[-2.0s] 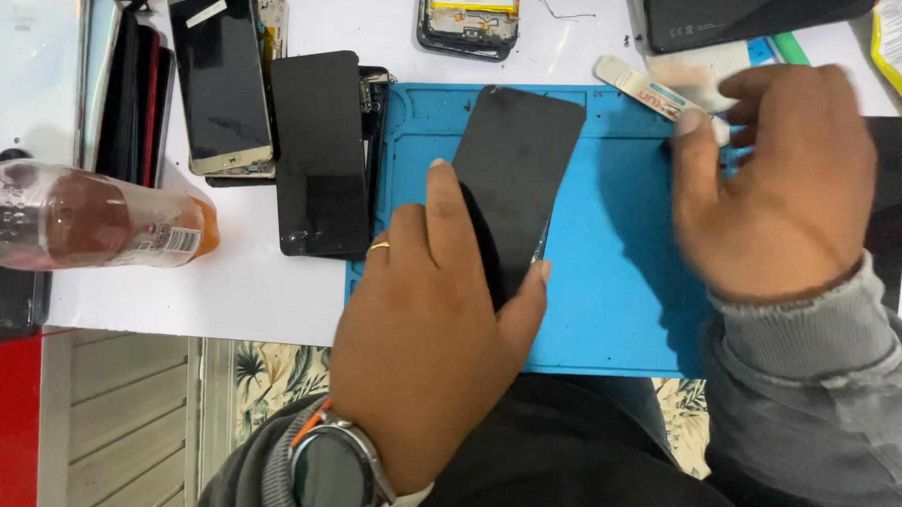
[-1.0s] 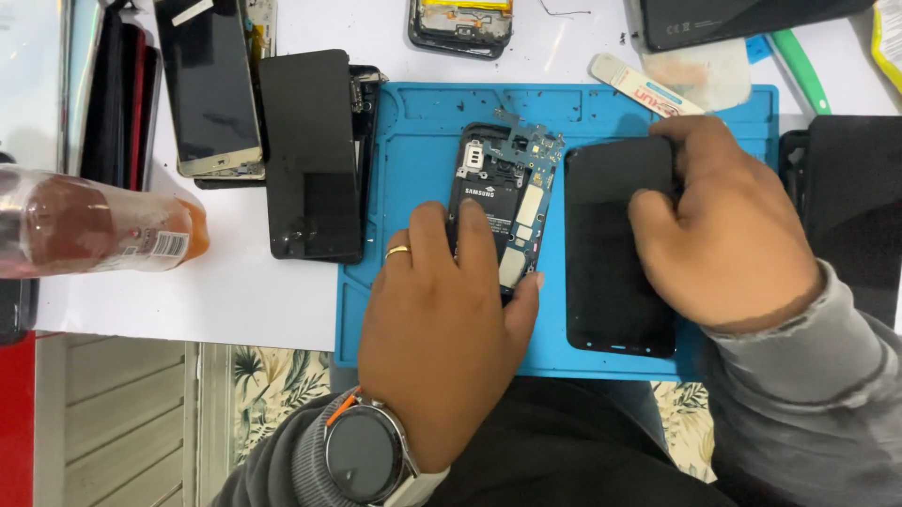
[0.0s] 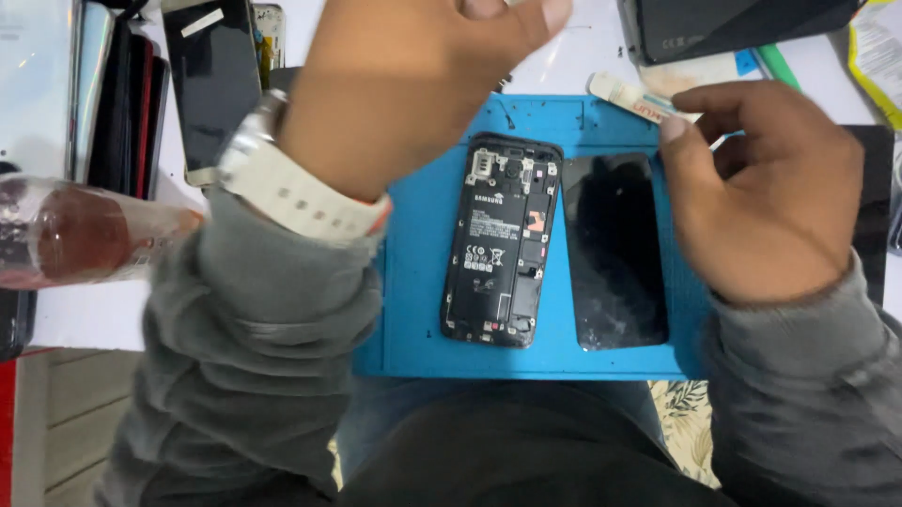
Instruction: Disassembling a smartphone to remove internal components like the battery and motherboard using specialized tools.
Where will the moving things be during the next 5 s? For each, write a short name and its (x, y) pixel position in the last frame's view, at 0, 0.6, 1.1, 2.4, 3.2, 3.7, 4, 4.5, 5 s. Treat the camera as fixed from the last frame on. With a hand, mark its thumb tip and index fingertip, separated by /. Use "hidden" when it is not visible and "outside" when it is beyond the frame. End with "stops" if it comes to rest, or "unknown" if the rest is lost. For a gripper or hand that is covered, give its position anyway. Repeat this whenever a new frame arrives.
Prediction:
blue phone motherboard: (511, 125) (479, 11) (459, 8) (500, 8) (494, 32) (511, 45) (494, 20) (563, 33) (627, 58)
left hand: outside/(505, 14) (500, 32)/(447, 47) (479, 16)/(445, 34) (494, 83)/(457, 72) (476, 98)/(447, 86) (466, 126)/(456, 95) (483, 90)/(453, 72) (542, 96)/(502, 77) (584, 133)/(517, 93)
right hand: (672, 120)/(681, 102) (507, 167)/(501, 151) (514, 258)/(503, 101) (549, 172)/(540, 146) (529, 172)/(506, 127) (518, 184)/(511, 165) (548, 117)/(549, 119) (626, 75)/(607, 62) (634, 65)/(624, 89)

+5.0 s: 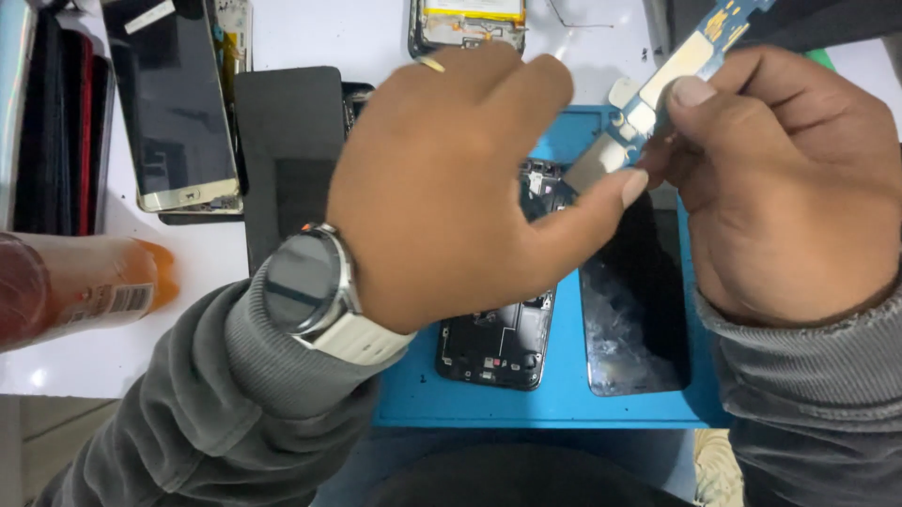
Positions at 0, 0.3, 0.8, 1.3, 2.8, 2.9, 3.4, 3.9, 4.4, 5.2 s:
blue phone motherboard: (676, 77) (666, 117) (674, 59) (672, 58) (711, 67) (713, 66) (721, 55) (706, 83) (631, 121) (648, 131)
small square rear camera module: hidden hidden hidden hidden (618, 129) (618, 130) (612, 125) (611, 105) (615, 98) (636, 114)
left hand: (626, 180)/(542, 127) outside/(510, 31) (754, 107)/(699, 32) (533, 5)/(642, 16) (561, 29)/(668, 26) (562, 36)/(672, 30) (562, 30)/(668, 23) (564, 47)/(666, 27) (557, 32)/(656, 27) (571, 77)/(668, 45)
right hand: (685, 86)/(670, 115) (674, 125)/(678, 162) (698, 115)/(715, 87) (701, 109)/(710, 61) (633, 174)/(630, 139) (635, 172)/(633, 147) (621, 193)/(619, 144) (596, 239)/(627, 131) (650, 158)/(640, 110) (699, 170)/(662, 154)

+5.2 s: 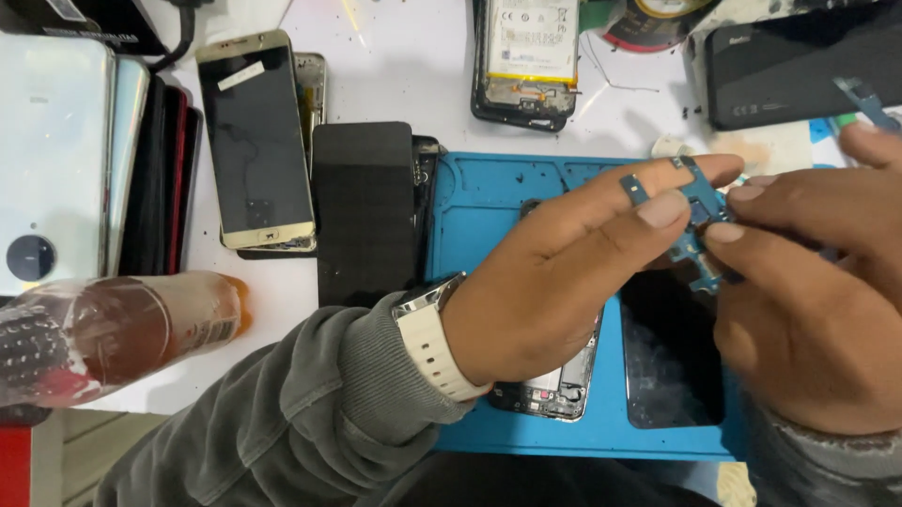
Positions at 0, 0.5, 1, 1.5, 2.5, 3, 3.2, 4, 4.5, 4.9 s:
blue phone motherboard: (712, 225) (704, 243) (724, 225) (747, 211) (764, 203) (793, 213) (803, 203) (781, 218) (667, 220) (557, 169)
small square rear camera module: (700, 210) hidden hidden hidden (662, 242) (678, 253) (687, 259) (703, 153) (644, 137) (544, 86)
left hand: (666, 207)/(732, 158) (663, 220)/(652, 238) (670, 216)/(659, 212) (687, 211)/(674, 217) (671, 179)/(677, 211) (674, 188)/(694, 218) (660, 165)/(697, 212) (668, 195)/(695, 162) (656, 165)/(628, 178) (561, 104)/(564, 100)
right hand: (749, 250)/(719, 237) (724, 263)/(758, 211) (718, 277)/(716, 246) (764, 263)/(695, 246) (781, 184)/(731, 190) (820, 169)/(764, 191) (794, 181)/(776, 190) (728, 245)/(741, 200) (663, 257)/(659, 207) (620, 281)/(604, 249)

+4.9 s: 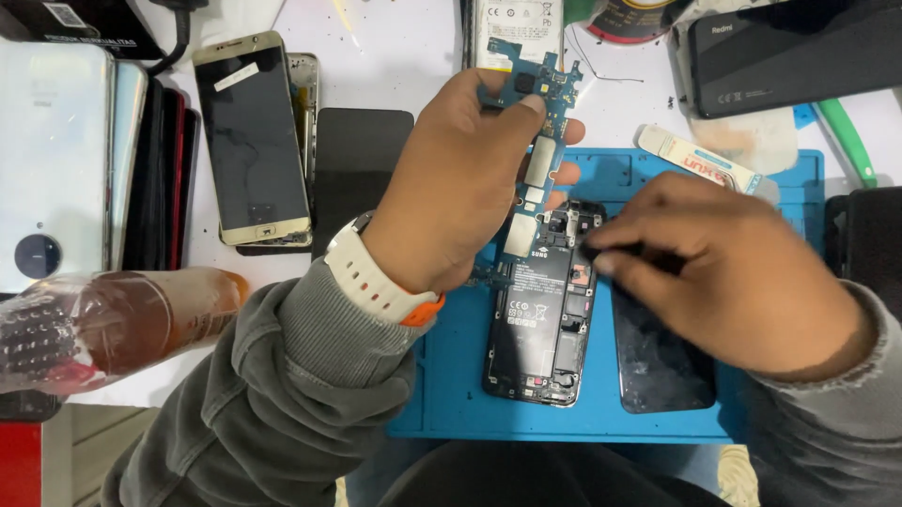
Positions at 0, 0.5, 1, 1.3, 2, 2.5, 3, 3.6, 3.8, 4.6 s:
blue phone motherboard: (540, 162) (564, 187) (628, 244) (632, 263) (608, 273) (605, 278) stops
small square rear camera module: (524, 83) (560, 108) (631, 167) (621, 196) (612, 200) stops
tiny front camera module: hidden hidden (687, 167) (672, 181) (659, 187) stops
left hand: (540, 99)/(545, 96) (567, 122)/(565, 117) (640, 194)/(614, 152) (661, 210)/(647, 211) (651, 205)/(636, 203) (656, 209)/(643, 211) (654, 211)/(637, 210) (655, 202)/(646, 210) (653, 201)/(648, 215) (656, 208)/(649, 215)
right hand: (606, 271)/(590, 240) (588, 283)/(581, 273) (711, 152)/(693, 150) (686, 164)/(674, 173) (678, 172)/(676, 169) (669, 182)/(677, 180) (673, 181)/(681, 187) (672, 183)/(675, 185) (670, 184)/(671, 182) (672, 183)/(664, 187)

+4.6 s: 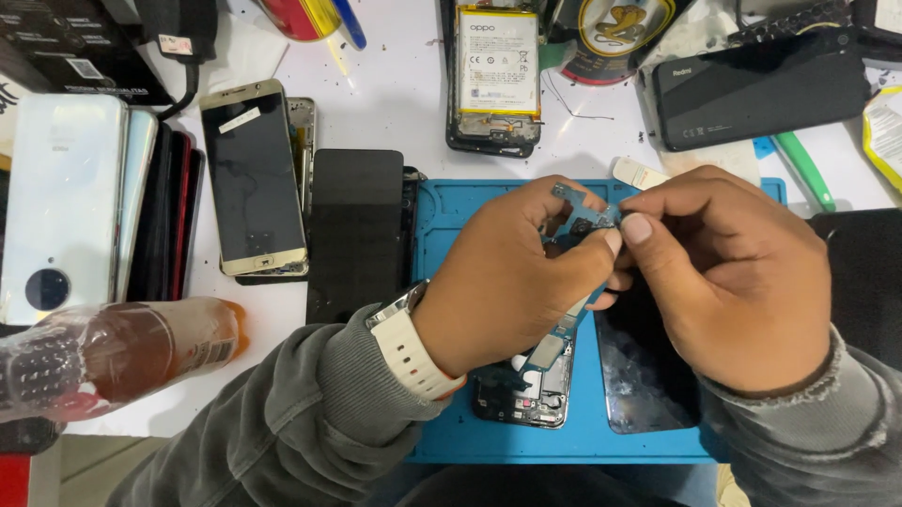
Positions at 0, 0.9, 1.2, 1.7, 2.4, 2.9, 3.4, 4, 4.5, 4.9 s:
blue phone motherboard: (579, 299) (579, 299) (578, 299) (583, 303) (580, 303) (576, 305) (581, 304) (583, 301) (557, 239) (568, 251)
small square rear camera module: (579, 227) (582, 224) (583, 225) (583, 226) (585, 229) (580, 232) (580, 234) (584, 229) (598, 199) (608, 178)
tiny front camera module: (623, 215) (626, 208) (626, 209) (617, 211) (624, 216) (619, 218) (621, 222) (629, 216) (563, 143) (578, 155)
left hand: (617, 232)/(613, 238) (607, 231)/(625, 232) (606, 234)/(618, 233) (604, 235)/(606, 241) (617, 237)/(621, 233) (612, 241)/(617, 227) (619, 239)/(621, 239) (629, 237)/(621, 229) (569, 165)/(564, 174) (576, 170)/(574, 174)
right hand: (633, 208)/(627, 212) (641, 199)/(637, 205) (641, 204)/(634, 209) (633, 205)/(638, 204) (631, 208)/(635, 214) (624, 216)/(631, 221) (629, 214)/(633, 221) (645, 208)/(637, 208) (641, 206)/(637, 173) (593, 267)/(614, 160)

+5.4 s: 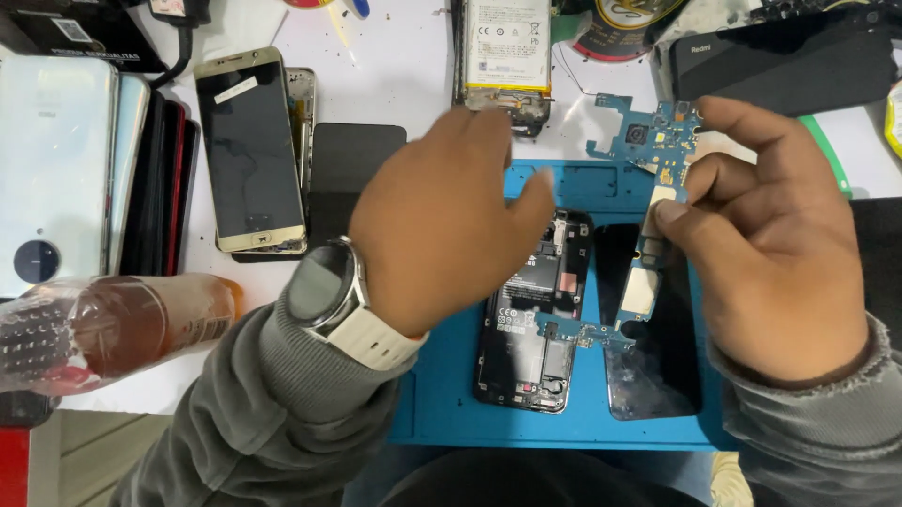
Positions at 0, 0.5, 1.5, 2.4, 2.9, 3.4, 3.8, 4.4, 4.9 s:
blue phone motherboard: (660, 211) (661, 209) (625, 234) (619, 260) (623, 264) (619, 261) (620, 261) (626, 262) (614, 250)
Samsung phone midframe with battery: (533, 307) (533, 307) (568, 262) (576, 282) (580, 281) (575, 278) (575, 279) (580, 280) (567, 266)
small square rear camera module: (636, 134) (644, 127) (590, 165) (603, 191) (606, 194) (606, 189) (602, 192) (609, 198) (593, 181)
tiny front camera module: (682, 111) (692, 106) (624, 136) (645, 172) (649, 173) (650, 170) (645, 172) (653, 176) (630, 160)
left hand: (544, 178)/(498, 177) (540, 281)/(492, 209) (589, 216)/(587, 140) (592, 224)/(601, 156) (595, 229)/(612, 158) (599, 226)/(612, 155) (595, 222)/(610, 155) (608, 223)/(618, 160) (596, 202)/(591, 132)
right hand: (667, 204)/(700, 112) (672, 200)/(715, 106) (637, 225)/(645, 126) (632, 218)/(653, 153) (630, 227)/(647, 160) (629, 218)/(658, 157) (625, 224)/(656, 156) (653, 196)/(654, 167) (681, 173)/(687, 134)

